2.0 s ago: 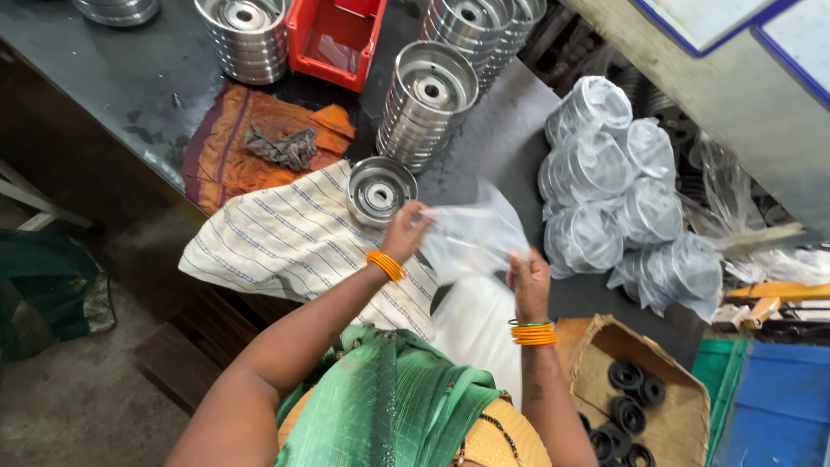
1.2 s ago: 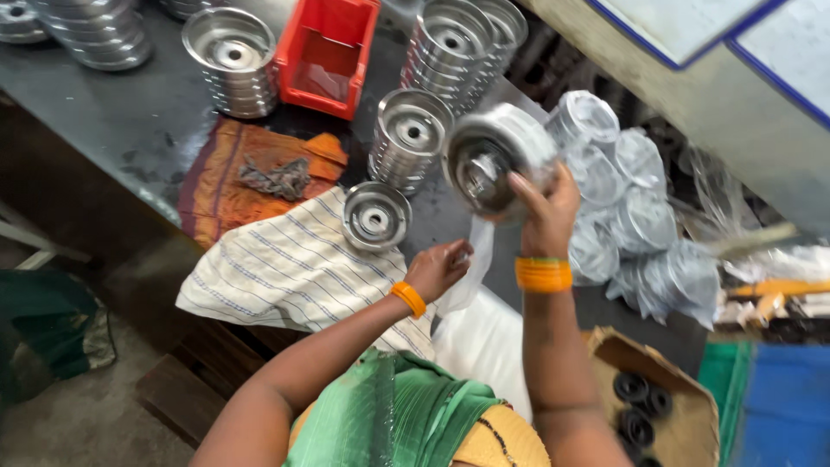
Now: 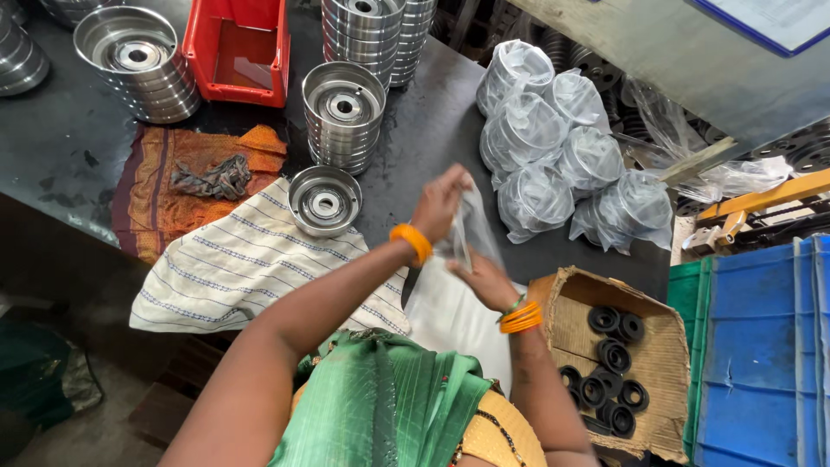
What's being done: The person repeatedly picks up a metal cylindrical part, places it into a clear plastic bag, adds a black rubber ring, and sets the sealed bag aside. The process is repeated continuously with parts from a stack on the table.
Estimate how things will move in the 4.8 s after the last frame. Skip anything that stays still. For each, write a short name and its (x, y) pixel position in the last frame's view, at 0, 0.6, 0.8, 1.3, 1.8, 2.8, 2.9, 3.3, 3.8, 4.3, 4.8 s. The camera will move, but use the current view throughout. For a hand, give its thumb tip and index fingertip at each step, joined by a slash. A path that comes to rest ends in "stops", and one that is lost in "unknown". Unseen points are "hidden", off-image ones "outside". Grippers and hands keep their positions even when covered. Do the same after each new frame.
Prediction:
shiny metal cylindrical part: (459, 252) (421, 229) (425, 234) (436, 233) (434, 228) (423, 240) (421, 234) (414, 238) (412, 230) (413, 234) (414, 238)
clear plastic bag: (464, 240) (423, 225) (426, 228) (438, 229) (436, 221) (427, 234) (425, 227) (419, 228) (424, 215) (428, 198) (417, 236)
black rubber ring: (593, 389) (593, 389) (593, 389) (593, 389) (593, 389) (562, 297) (484, 261) (417, 236) (418, 238) stops
left hand: (460, 189)/(466, 191) (407, 266)/(414, 254) (404, 273)/(422, 256) (418, 264)/(421, 262) (419, 263)/(424, 257) (390, 227)/(387, 214) (395, 231)/(388, 208) (415, 254)/(415, 220) (401, 236)/(395, 215) (451, 248)/(441, 236) (412, 263)/(386, 215)
right hand: (477, 251)/(466, 237) (412, 244)/(409, 236) (431, 268)/(421, 250) (483, 400)/(480, 374) outside (561, 294)/(570, 292) (498, 255)/(496, 248) (417, 228)/(419, 222) (383, 224)/(383, 214) (384, 247)/(373, 223) (436, 207)/(439, 201)

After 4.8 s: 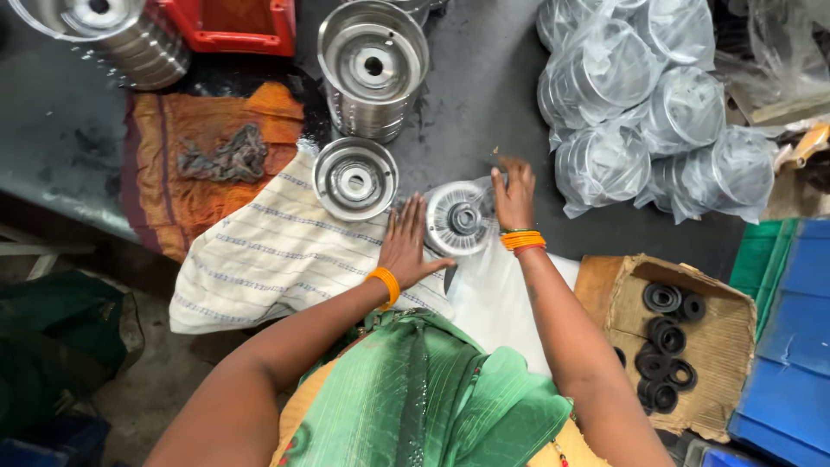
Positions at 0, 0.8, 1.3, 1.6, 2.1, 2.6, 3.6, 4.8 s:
shiny metal cylindrical part: (460, 218) (591, 175) (625, 155) (638, 160) stops
shiny metal cylindrical part: (373, 54) (373, 54) (373, 54) (373, 54) (373, 54) (373, 54) (373, 54) (509, 263)
clear plastic bag: (464, 218) (590, 179) (621, 155) (638, 160) stops
clear plastic bag: hidden (509, 288) (509, 288) (509, 288) (514, 284) (520, 249) (468, 185) (466, 218)
black rubber ring: (463, 218) (568, 188) hidden hidden hidden hidden hidden hidden
left hand: (459, 252)/(427, 194) (443, 247)/(434, 202) (447, 245)/(438, 202) (448, 250)/(443, 208) (447, 250)/(446, 223) (491, 256)/(500, 251) (435, 205)/(434, 193) (512, 234)/(524, 212)
right hand: (485, 176)/(488, 166) (579, 202)/(609, 187) (588, 190)/(622, 171) (489, 295)/(513, 283) (505, 292)/(510, 292) (514, 295)/(529, 281) (535, 219)/(526, 212) (539, 280)/(534, 259)

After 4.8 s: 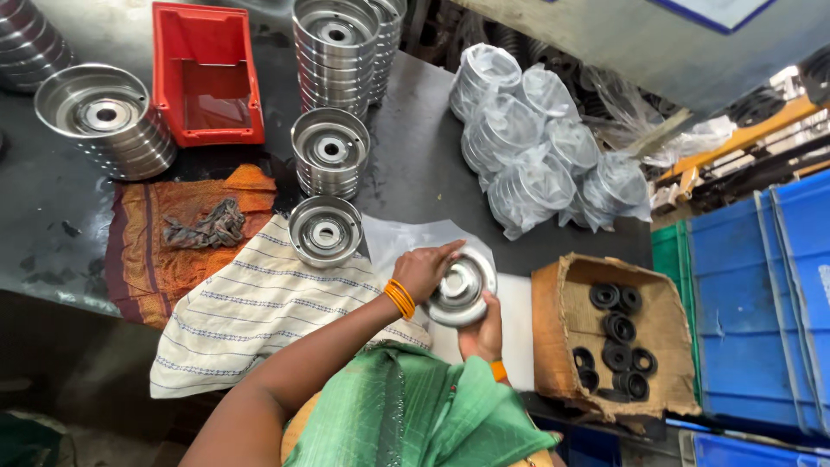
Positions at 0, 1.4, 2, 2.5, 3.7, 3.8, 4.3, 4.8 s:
shiny metal cylindrical part: (458, 285) (425, 261) (421, 261) (406, 253) (398, 264) (397, 261) hidden hidden
clear plastic bag: (415, 249) (421, 257) (422, 258) (410, 252) (403, 254) (404, 250) (412, 225) (410, 214)
black rubber ring: (587, 379) (587, 379) (587, 379) (573, 376) (395, 261) (393, 258) hidden hidden
left hand: (454, 255)/(460, 237) (402, 290)/(407, 280) (401, 291)/(409, 288) (370, 230)/(378, 233) (400, 283)/(398, 250) (400, 282)/(395, 252) (437, 245)/(433, 237) (436, 246)/(424, 240)
right hand: (485, 292)/(478, 279) (407, 273)/(407, 265) (575, 349)/(582, 336) (563, 381)/(572, 360) (406, 270)/(397, 251) (395, 253)/(388, 236) (372, 266)/(362, 249) (382, 246)/(367, 230)

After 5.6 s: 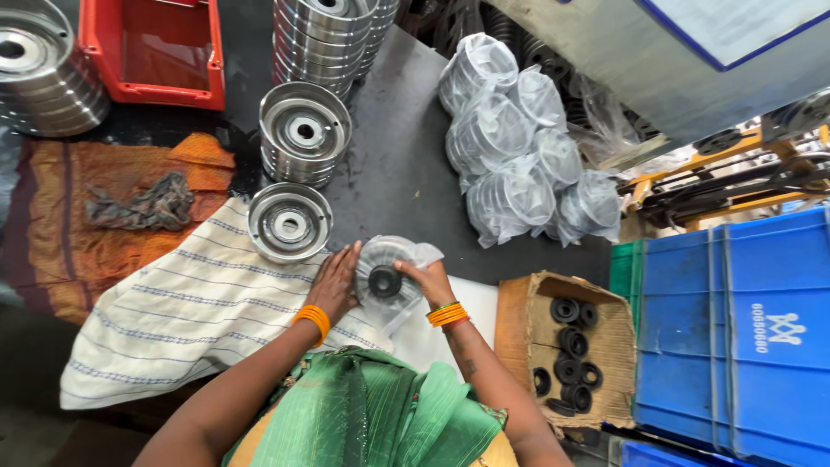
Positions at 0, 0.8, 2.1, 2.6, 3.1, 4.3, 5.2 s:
shiny metal cylindrical part: (388, 272) (541, 183) (550, 185) stops
shiny metal cylindrical part: (289, 222) (289, 222) (289, 222) (289, 222) (289, 222) (445, 296) (430, 262)
clear plastic bag: (392, 275) (541, 181) (550, 185) stops
clear plastic bag: hidden (440, 312) (422, 285) (428, 281) (391, 224) (417, 209) (434, 220)
left hand: (358, 300)/(355, 244) (369, 279)/(362, 248) (396, 276)/(401, 272) (431, 306)/(424, 278) (381, 272)/(385, 265) (441, 283)/(459, 258) (464, 277)/(484, 251)
right hand: (398, 264)/(410, 251) (510, 204)/(532, 190) (453, 295)/(470, 284) (450, 281)/(439, 291) (351, 243)/(354, 231) (472, 311)/(465, 298) (462, 280)/(454, 264)

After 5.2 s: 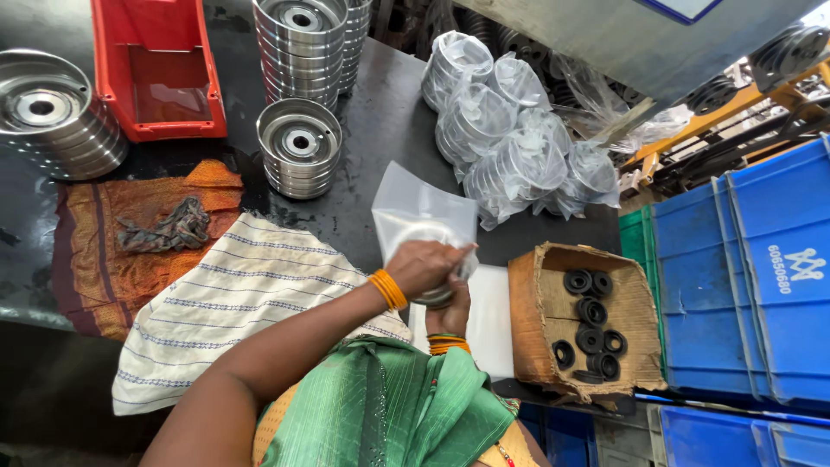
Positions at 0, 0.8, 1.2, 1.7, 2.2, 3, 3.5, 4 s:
shiny metal cylindrical part: (428, 266) (423, 259) (406, 268) (397, 272) (393, 257) (366, 272) (361, 267) hidden
clear plastic bag: (423, 223) (427, 251) (402, 264) (401, 262) (401, 250) (365, 264) (369, 250) (377, 219)
black rubber ring: (587, 376) (587, 376) (587, 376) (587, 376) (562, 361) (368, 273) hidden hidden
left hand: (457, 272)/(472, 243) (404, 201)/(407, 214) (387, 302)/(389, 297) (377, 312)/(398, 295) (380, 261)/(381, 260) (377, 295)/(363, 256) (357, 286)/(340, 259) (405, 265)/(395, 260)
right hand: (459, 278)/(451, 263) (450, 270)/(449, 267) (393, 279)/(395, 272) (452, 307)/(449, 286) (559, 374)/(575, 364) (378, 265)/(374, 256) (332, 262)/(329, 247) (360, 258)/(333, 259)

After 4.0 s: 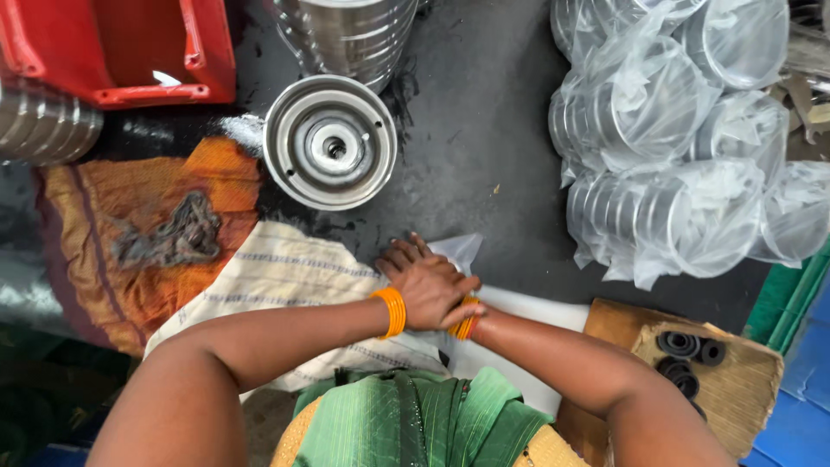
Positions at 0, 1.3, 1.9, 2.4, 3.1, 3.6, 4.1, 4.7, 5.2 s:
shiny metal cylindrical part: hidden (474, 339) (659, 115) (679, 175) stops
clear plastic bag: (451, 257) (473, 343) (660, 111) (679, 175) stops
clear plastic bag: hidden (513, 350) (513, 350) (513, 350) (584, 338) (433, 358) (384, 364) (425, 340) (361, 336)
left hand: (477, 313)/(465, 288) (400, 304)/(385, 263) (400, 304)/(388, 261) (404, 304)/(397, 267) (427, 332)/(426, 294) (425, 323)/(438, 313) (389, 336)/(406, 316) (435, 340)/(426, 318) (329, 304)/(319, 292)
right hand: (421, 254)/(389, 244) (499, 272)/(526, 245) (605, 122)/(656, 89) (483, 363)/(505, 356) (554, 350)/(555, 346) (529, 352)/(519, 322) (464, 317)/(425, 310) (474, 315)/(465, 327) (375, 231)/(389, 217)

